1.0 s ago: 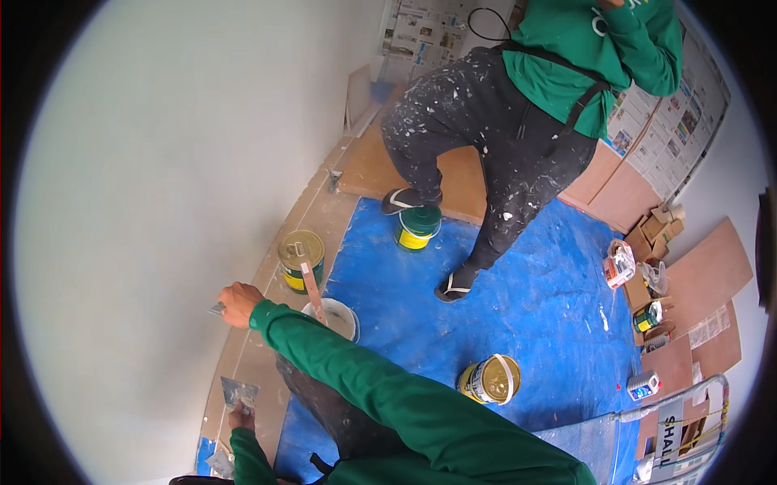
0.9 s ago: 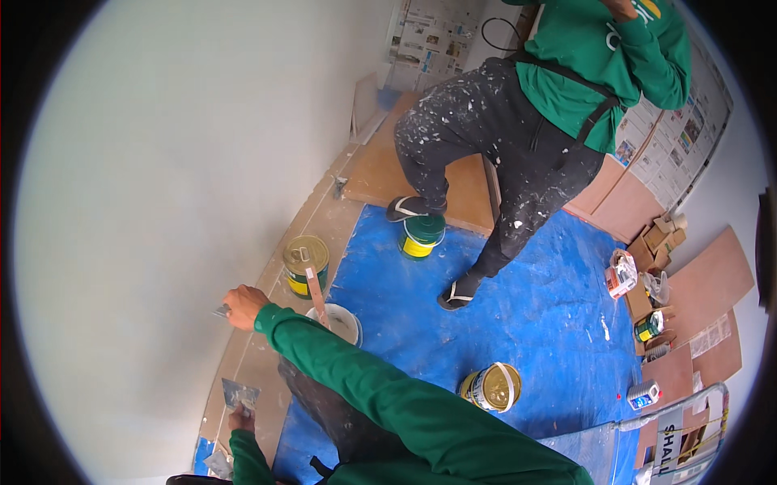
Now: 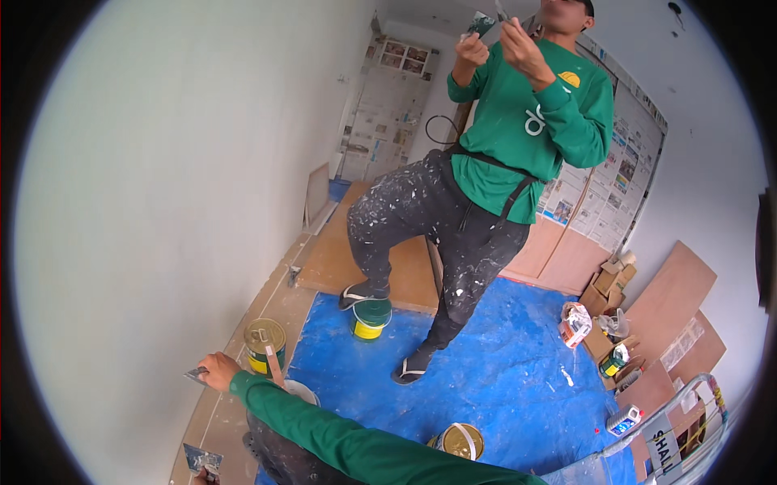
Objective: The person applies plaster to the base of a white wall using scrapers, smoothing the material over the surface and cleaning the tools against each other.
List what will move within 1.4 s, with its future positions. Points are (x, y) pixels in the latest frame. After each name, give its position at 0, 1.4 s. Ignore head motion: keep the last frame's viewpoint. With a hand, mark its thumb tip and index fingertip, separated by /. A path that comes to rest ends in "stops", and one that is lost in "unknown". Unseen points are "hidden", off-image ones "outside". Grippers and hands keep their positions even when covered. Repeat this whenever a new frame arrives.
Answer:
grey metal putty scraper: (197, 375) (220, 462)
left hand: (197, 465)/(198, 461) (201, 484)/(198, 484)
right hand: (200, 375)/(200, 368) (215, 390)/(212, 374)

